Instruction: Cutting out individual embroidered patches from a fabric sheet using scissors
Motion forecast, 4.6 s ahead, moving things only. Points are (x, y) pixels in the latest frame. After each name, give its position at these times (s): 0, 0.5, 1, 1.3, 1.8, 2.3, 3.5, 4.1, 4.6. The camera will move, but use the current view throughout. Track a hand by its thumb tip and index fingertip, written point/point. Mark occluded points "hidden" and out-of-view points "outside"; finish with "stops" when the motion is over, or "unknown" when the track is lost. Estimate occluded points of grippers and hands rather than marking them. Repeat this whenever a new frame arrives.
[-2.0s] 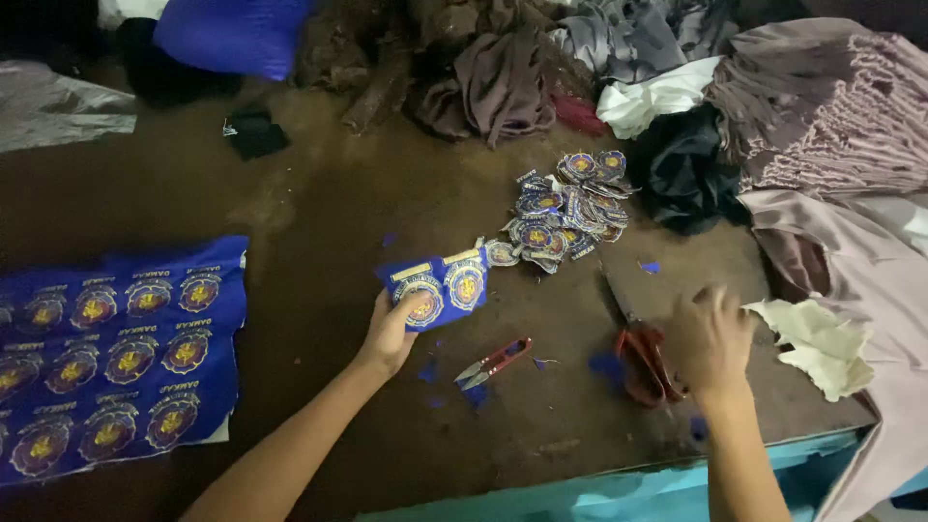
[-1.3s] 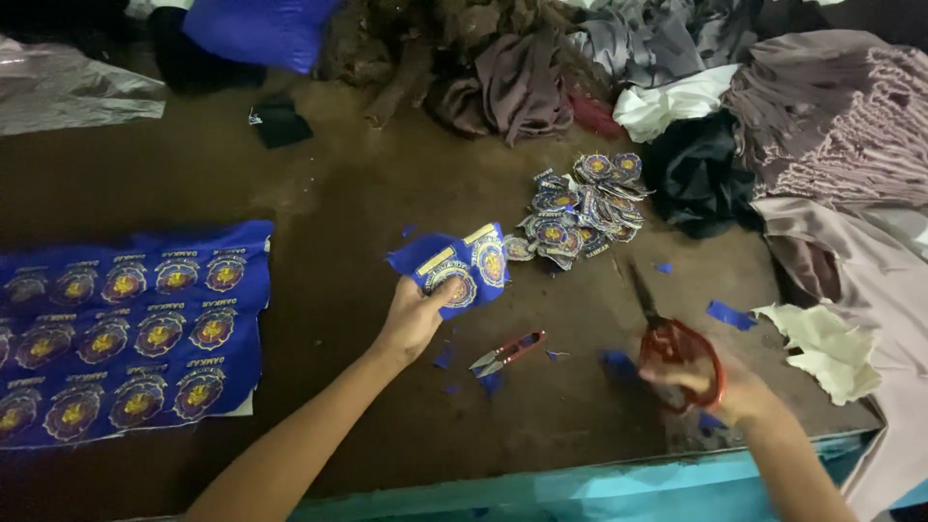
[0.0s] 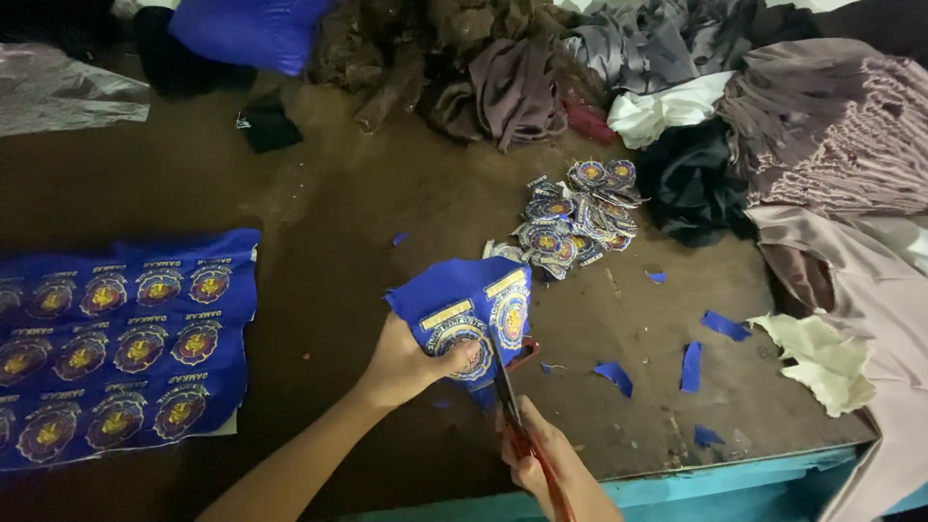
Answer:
large red-handled scissors: (515, 415) (510, 410) (511, 405) (506, 407) stops
left hand: (477, 346)/(468, 293) (467, 343)/(456, 285) (468, 345)/(460, 287) (463, 344)/(446, 284) stops
right hand: (527, 463)/(519, 401) (528, 429)/(496, 416) (512, 438)/(484, 445) (508, 419)/(480, 428) (507, 437)/(466, 430) (516, 432)/(467, 400) (520, 449)/(475, 399) (510, 439)/(469, 406) (514, 425)/(474, 444)

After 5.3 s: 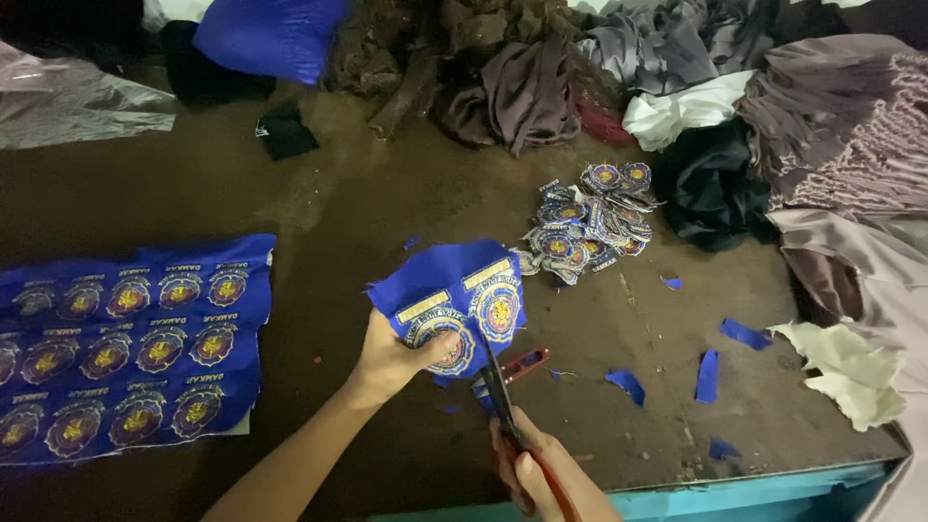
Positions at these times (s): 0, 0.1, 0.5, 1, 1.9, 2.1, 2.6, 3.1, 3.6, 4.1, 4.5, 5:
large red-handled scissors: (505, 413) (503, 412) (513, 427) (481, 429) (500, 431) (482, 434) (488, 432) (496, 422) (497, 420) (498, 414) (498, 412) (624, 385)
left hand: (459, 336)/(448, 280) (456, 334)/(445, 280) (441, 327)/(428, 270) (452, 336)/(442, 280) (460, 347)/(447, 281) (460, 346)/(449, 283) (459, 345)/(450, 283) (458, 346)/(445, 285) (463, 349)/(452, 285) (461, 351)/(451, 286) (457, 342)/(449, 277) (440, 296)/(442, 291)
right hand: (513, 448)/(476, 456) (512, 446)/(476, 457) (519, 452)/(484, 446) (502, 449)/(486, 466) (507, 446)/(494, 462) (507, 447)/(483, 457) (505, 445)/(496, 461) (507, 446)/(506, 468) (505, 438)/(486, 445) (504, 438)/(489, 450) (518, 451)/(501, 399) (636, 402)/(642, 364)

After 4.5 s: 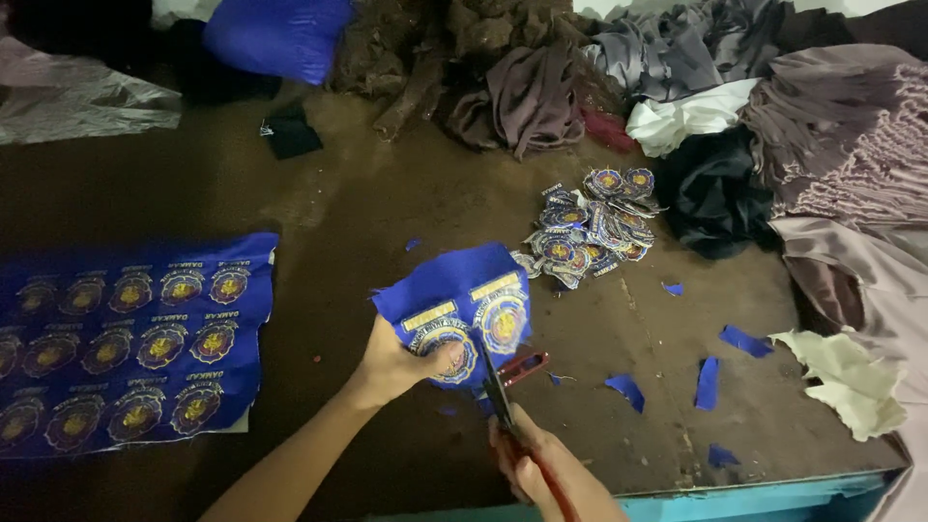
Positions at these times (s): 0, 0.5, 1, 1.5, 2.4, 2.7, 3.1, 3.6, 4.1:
small blue fabric piece with two embroidered patches: (457, 307) (441, 293) (455, 276) (474, 188) (432, 92) (368, 77) (387, 86) (408, 94) (384, 89)
large red-handled scissors: (505, 415) (627, 390) (684, 392) stops
small red thread snips: (513, 373) (513, 373) (498, 381) (509, 341) (559, 172) (534, 192) (502, 192) (514, 176) (500, 177)
left hand: (460, 345)/(453, 280) (443, 298)/(446, 294) (482, 308)/(468, 275) (515, 193)/(519, 177) (449, 133)/(428, 104) (394, 127)/(359, 76) (430, 137)/(404, 103) (452, 139)/(448, 129) (436, 130)/(436, 125)
right hand: (520, 455)/(503, 403) (638, 408)/(644, 370) (571, 416)/(517, 369) (514, 379)/(514, 371) (569, 173)/(542, 189) (539, 186)/(522, 242) (512, 188)/(501, 251) (520, 172)/(512, 234) (516, 168)/(501, 234)

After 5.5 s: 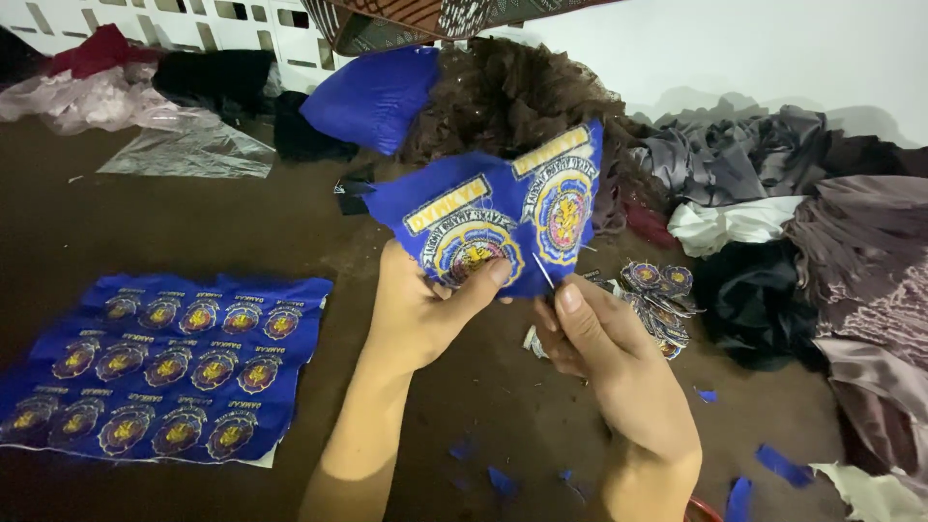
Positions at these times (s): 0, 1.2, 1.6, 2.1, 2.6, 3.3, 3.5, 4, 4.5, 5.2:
small blue fabric piece with two embroidered patches: (497, 213) (482, 212) (501, 224) (512, 232) (515, 231) (528, 230) (529, 231) (488, 228) (498, 236) (503, 235)
small red thread snips: (555, 290) (546, 299) (550, 298) (551, 297) (552, 294) (551, 283) (551, 283) (541, 290) (538, 291) (535, 297)
left hand: (508, 260)/(499, 224) (502, 264)/(490, 238) (512, 275)/(502, 242) (516, 289)/(507, 264) (517, 293)/(507, 264) (516, 292)/(514, 266) (517, 290)/(513, 257) (497, 252)/(490, 248) (503, 258)/(496, 246) (507, 272)/(494, 265)
right hand: (561, 286)/(548, 338) (554, 295)/(538, 338) (561, 296)/(554, 348) (566, 295)/(546, 347) (564, 297)/(555, 347) (564, 282)/(576, 338) (563, 282)/(569, 338) (552, 286)/(545, 353) (551, 292)/(556, 344) (551, 298)/(566, 344)

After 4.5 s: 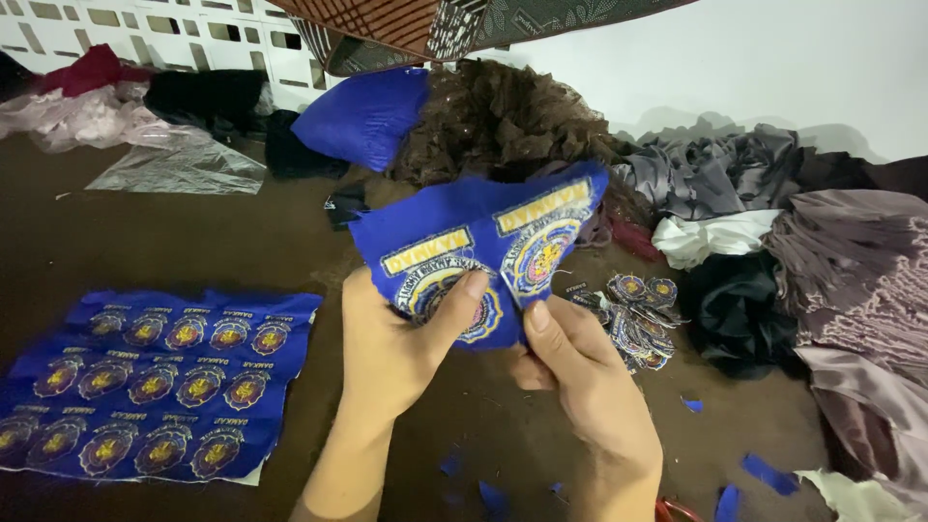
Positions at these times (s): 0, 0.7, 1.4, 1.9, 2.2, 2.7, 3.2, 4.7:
small blue fabric piece with two embroidered patches: (478, 252) (484, 251) (463, 263) (466, 264) (469, 271) (462, 273) stops
small red thread snips: (519, 304) (517, 311) (552, 334) (532, 345) (527, 330) (518, 323) (520, 334) (512, 331)
left hand: (483, 273)/(477, 262) (487, 286)/(475, 279) (488, 275)/(477, 269) (477, 280)/(465, 255) (490, 292)/(483, 268) (480, 285)/(477, 267) (467, 282)/(466, 291) (477, 298)/(470, 265)
right hand: (531, 306)/(537, 356) (532, 312)/(548, 356) (570, 329)/(510, 357) (541, 325)/(508, 369) (534, 319)/(544, 379) (526, 314)/(517, 380) (527, 323)/(490, 368) (519, 322)/(501, 376)

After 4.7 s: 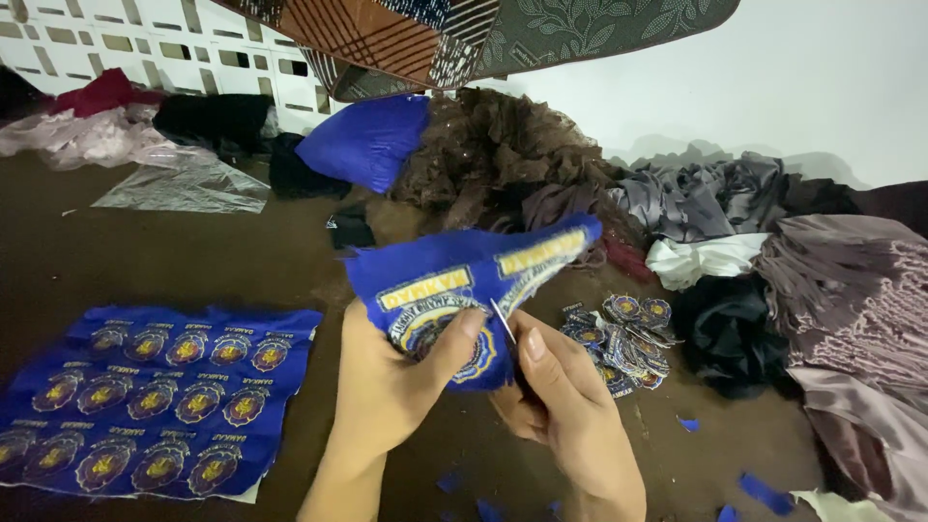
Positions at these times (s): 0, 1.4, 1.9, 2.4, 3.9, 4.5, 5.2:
small blue fabric piece with two embroidered patches: (467, 290) (474, 303) (470, 298) (479, 300) (445, 286) (439, 292) (479, 298)
small red thread snips: (513, 341) (520, 351) (518, 357) (520, 359) (555, 366) (528, 368) (537, 368)
left hand: (481, 308)/(474, 278) (476, 316)/(464, 298) (473, 313)/(464, 293) (476, 319)/(468, 291) (466, 295)/(452, 280) (468, 307)/(445, 290) (483, 319)/(468, 294)
right hand: (520, 332)/(502, 384) (529, 336)/(523, 390) (532, 341)/(527, 394) (532, 340)/(538, 397) (571, 350)/(506, 384) (531, 344)/(515, 410) (542, 332)/(546, 415)

